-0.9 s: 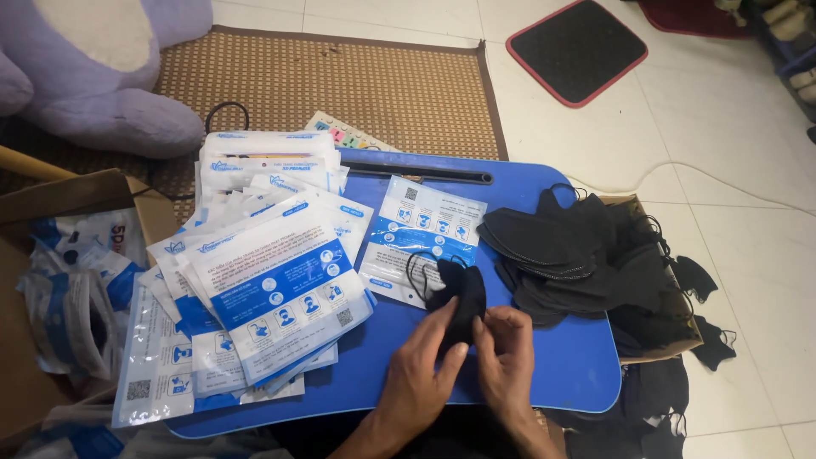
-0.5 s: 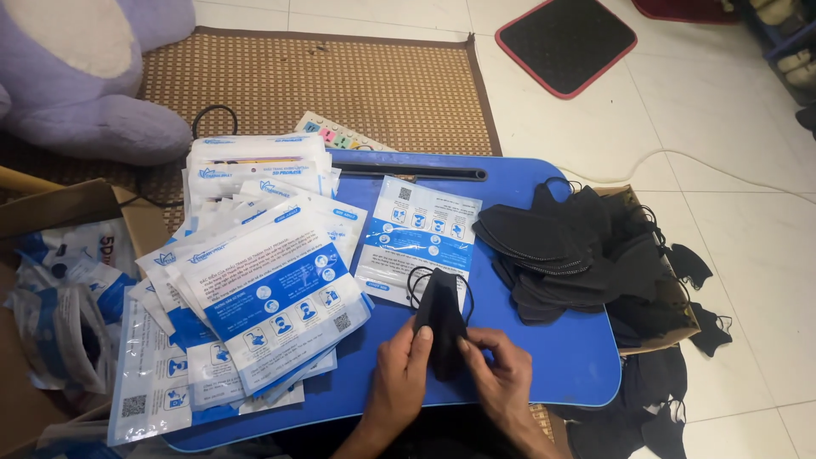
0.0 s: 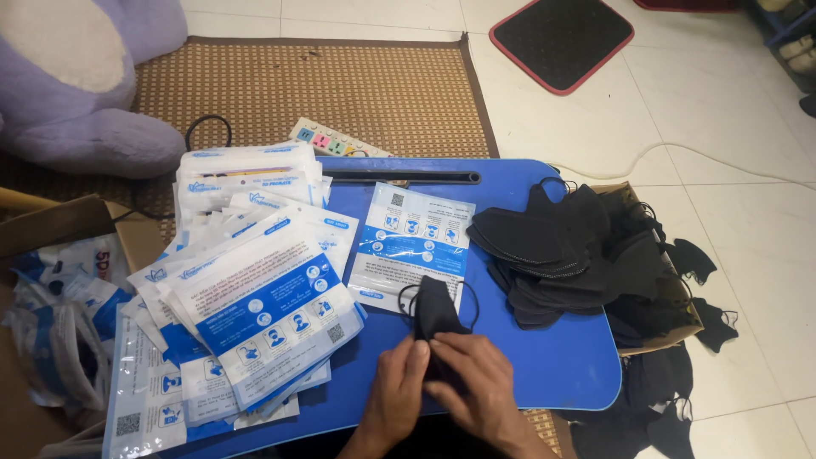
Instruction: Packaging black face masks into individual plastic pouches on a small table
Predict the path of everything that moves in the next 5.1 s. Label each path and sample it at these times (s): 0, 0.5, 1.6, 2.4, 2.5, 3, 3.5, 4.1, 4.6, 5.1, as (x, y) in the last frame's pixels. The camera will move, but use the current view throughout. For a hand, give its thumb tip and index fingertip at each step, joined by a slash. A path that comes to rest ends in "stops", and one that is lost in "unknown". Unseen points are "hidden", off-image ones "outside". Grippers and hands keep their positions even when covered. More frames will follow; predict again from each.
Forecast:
loose bunch of black face masks: (523, 238) (523, 238) (509, 228) (516, 227) (513, 228) (513, 228) (518, 224) (529, 217) (526, 223) (524, 223)
left hand: (422, 344)/(435, 354) (425, 343)/(429, 353) (424, 339)/(434, 332) (425, 341)/(437, 337) (425, 341)/(437, 338) (426, 343)/(437, 345) stops
right hand: (429, 382)/(433, 346) (424, 412)/(424, 352) (512, 260)/(509, 228) (529, 243)/(511, 225) (536, 241)/(518, 224) (517, 260)/(514, 233) (512, 236)/(524, 247) (548, 226)/(531, 215) (526, 251)/(520, 225) (526, 241)/(534, 240)

